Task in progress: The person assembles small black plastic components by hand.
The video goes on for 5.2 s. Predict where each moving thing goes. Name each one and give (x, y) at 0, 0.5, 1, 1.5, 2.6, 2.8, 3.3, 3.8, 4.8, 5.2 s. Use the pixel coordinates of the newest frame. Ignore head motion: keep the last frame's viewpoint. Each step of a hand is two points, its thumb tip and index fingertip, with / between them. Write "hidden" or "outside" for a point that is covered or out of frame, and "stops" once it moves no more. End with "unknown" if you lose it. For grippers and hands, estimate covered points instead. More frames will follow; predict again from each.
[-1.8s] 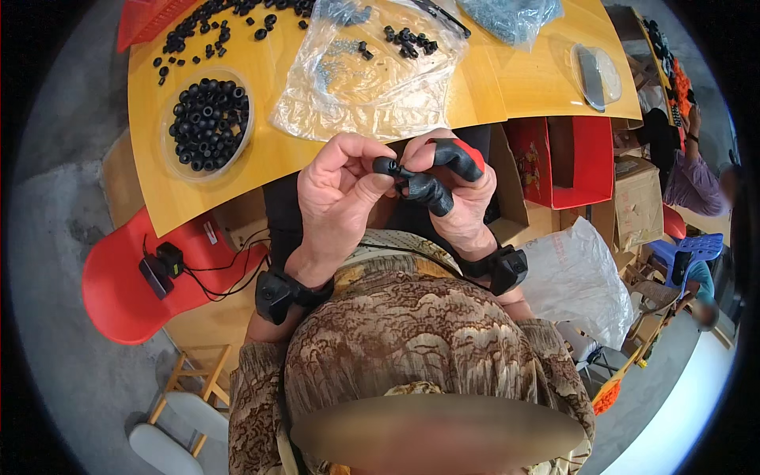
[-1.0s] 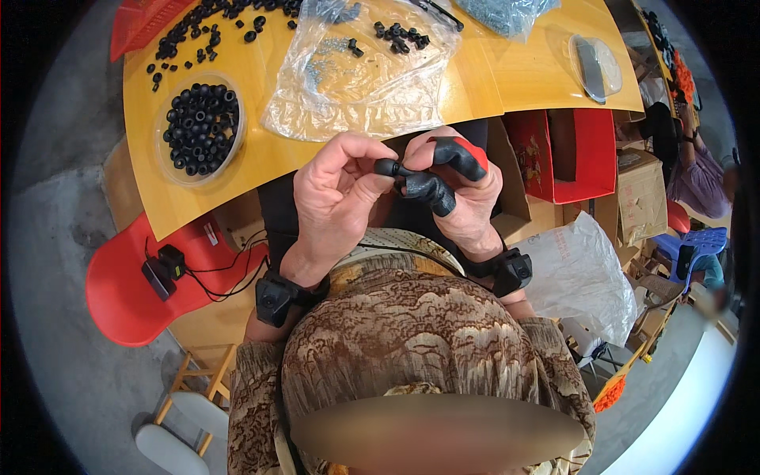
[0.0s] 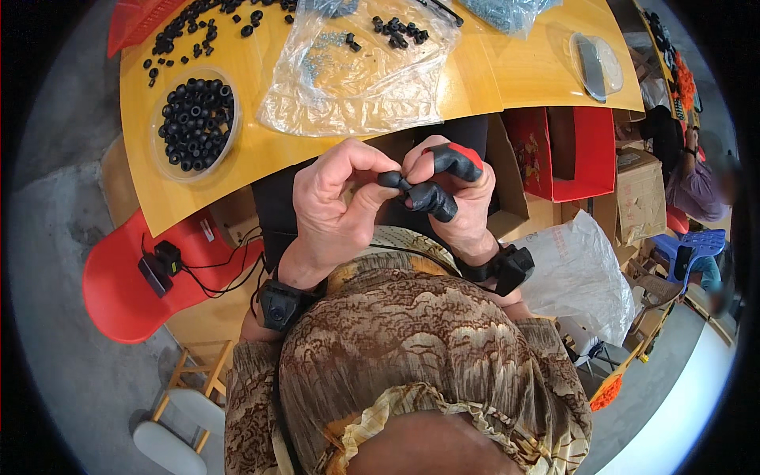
round black plastic shell: (388, 179) (396, 195) (395, 201) (389, 198) (401, 204) (405, 200) (413, 191) (406, 200) (409, 212) (411, 207)
small black plastic plunger: (404, 185) (408, 199) (406, 206) hidden hidden hidden hidden hidden hidden hidden
left hand: (399, 180)/(389, 171) (406, 192)/(401, 190) (405, 201)/(401, 197) (399, 198)/(392, 194) (411, 210)/(412, 202) (416, 223)/(429, 202) (411, 192)/(430, 187) (415, 202)/(418, 194) (422, 216)/(420, 203) (419, 206)/(421, 199)
right hand: (405, 200)/(412, 182) (408, 208)/(415, 196) (405, 211)/(412, 204) (399, 212)/(408, 203) (411, 217)/(404, 207) (404, 217)/(407, 201) (421, 203)/(403, 199) (434, 205)/(404, 190) (424, 217)/(403, 216) (439, 207)/(406, 211)

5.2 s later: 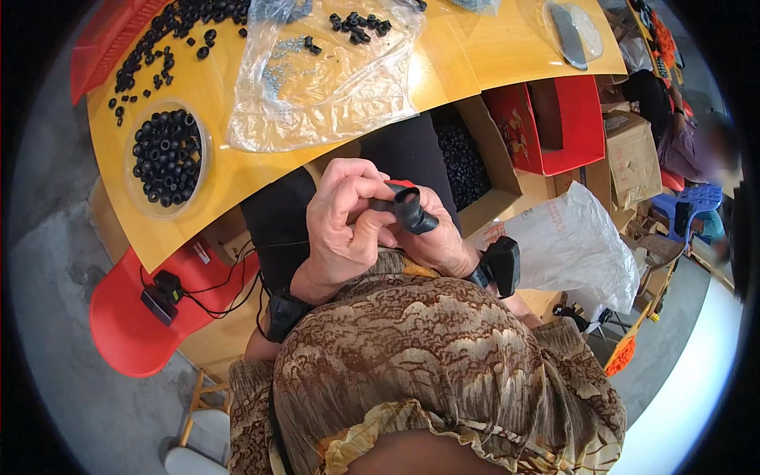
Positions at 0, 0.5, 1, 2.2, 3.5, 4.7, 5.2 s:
left hand: (388, 202)/(388, 194) (381, 202)/(386, 192) (394, 212)/(386, 206) (381, 212)/(376, 202) (297, 185)/(312, 154) (205, 155)/(203, 134) (176, 180)/(181, 157)
right hand: (408, 201)/(375, 209) (407, 199)/(368, 208) (405, 209)/(376, 221) (396, 189)/(371, 204) (453, 123)/(458, 101) (379, 63)/(382, 46) (375, 53)/(379, 40)

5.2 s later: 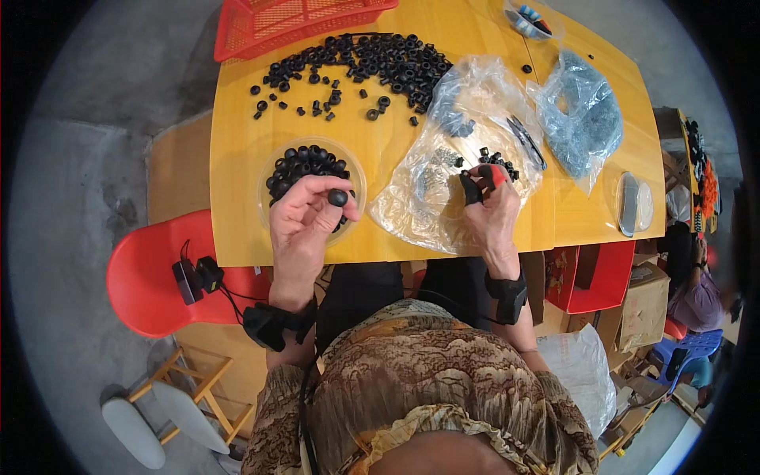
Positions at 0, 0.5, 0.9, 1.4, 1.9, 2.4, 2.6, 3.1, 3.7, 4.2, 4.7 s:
round black plastic shell: (337, 197) (367, 232) (405, 227) (411, 229) (417, 236) (421, 250) (422, 247) (422, 249) (416, 250) (414, 251) (429, 265)
small black plastic plunger: hidden hidden (485, 201) (480, 203) (476, 216) (481, 221) (484, 223) (492, 185) (493, 189) stops
small metal spring: hidden hidden hidden hidden hidden hidden hidden hidden hidden (467, 224) (444, 268)
left hand: (341, 202)/(346, 188) (358, 239)/(375, 228) (387, 225)/(410, 228) (397, 230)/(409, 218) (404, 238)/(415, 223) (418, 258)/(418, 240) (420, 253)/(419, 237) (420, 251)/(425, 239) (412, 252)/(417, 239) (414, 255)/(418, 239) (431, 271)/(433, 253)
right hand: (469, 182)/(475, 175) (470, 200)/(482, 193) (481, 209)/(491, 199) (489, 208)/(483, 203) (488, 222)/(475, 216) (494, 225)/(480, 218) (497, 228)/(487, 216) (491, 199)/(495, 190) (463, 194)/(466, 186) (463, 231)/(473, 223) (452, 277)/(456, 267)

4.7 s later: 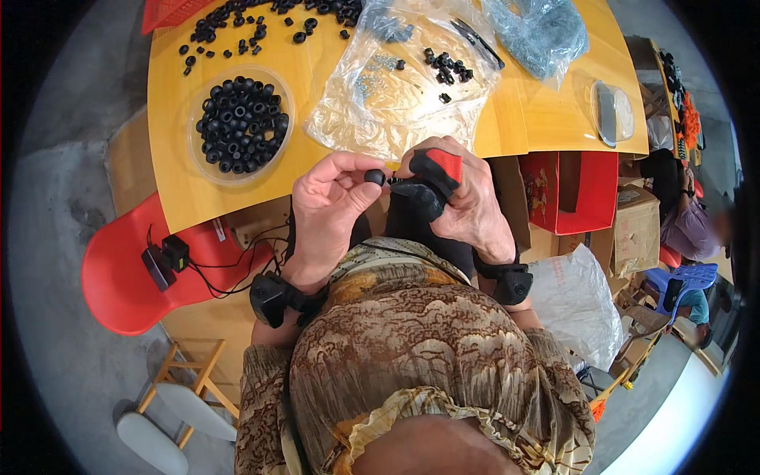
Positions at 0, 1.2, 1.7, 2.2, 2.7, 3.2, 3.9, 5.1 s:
round black plastic shell: (374, 178) (377, 180) (361, 167) (360, 166) (378, 179) (390, 177) (386, 178) (407, 202)
small black plastic plunger: (445, 97) (445, 97) (458, 92) (456, 98) (419, 181) (407, 193) (400, 200) (428, 213)
small metal spring: (393, 180) hidden (363, 167) (362, 166) (381, 179) (394, 177) (390, 177) (413, 202)
left hand: (377, 184)/(376, 164) (383, 185)/(383, 171) (353, 166)/(366, 158) (355, 169)/(366, 156) (379, 181)/(381, 169) (398, 184)/(394, 166) (393, 182)/(389, 171) (413, 207)/(410, 188)
right hand: (405, 191)/(407, 177) (405, 224)/(400, 193) (453, 109)/(462, 103) (455, 107)/(463, 102) (419, 194)/(427, 173) (402, 204)/(409, 188) (403, 210)/(407, 195) (432, 219)/(442, 206)

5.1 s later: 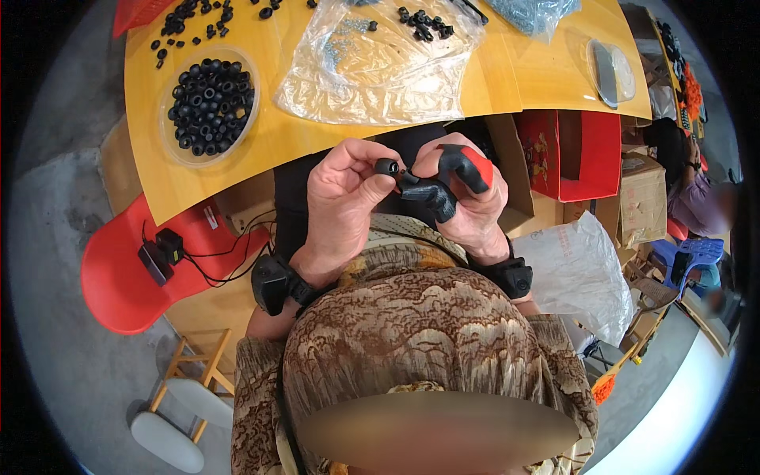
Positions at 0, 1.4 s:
round black plastic shell: (386, 167) (406, 183)
small black plastic plunger: (407, 177) (425, 187)
left hand: (393, 172)/(388, 152) (408, 185)/(411, 176)
right hand: (415, 185)/(424, 169) (423, 201)/(427, 183)

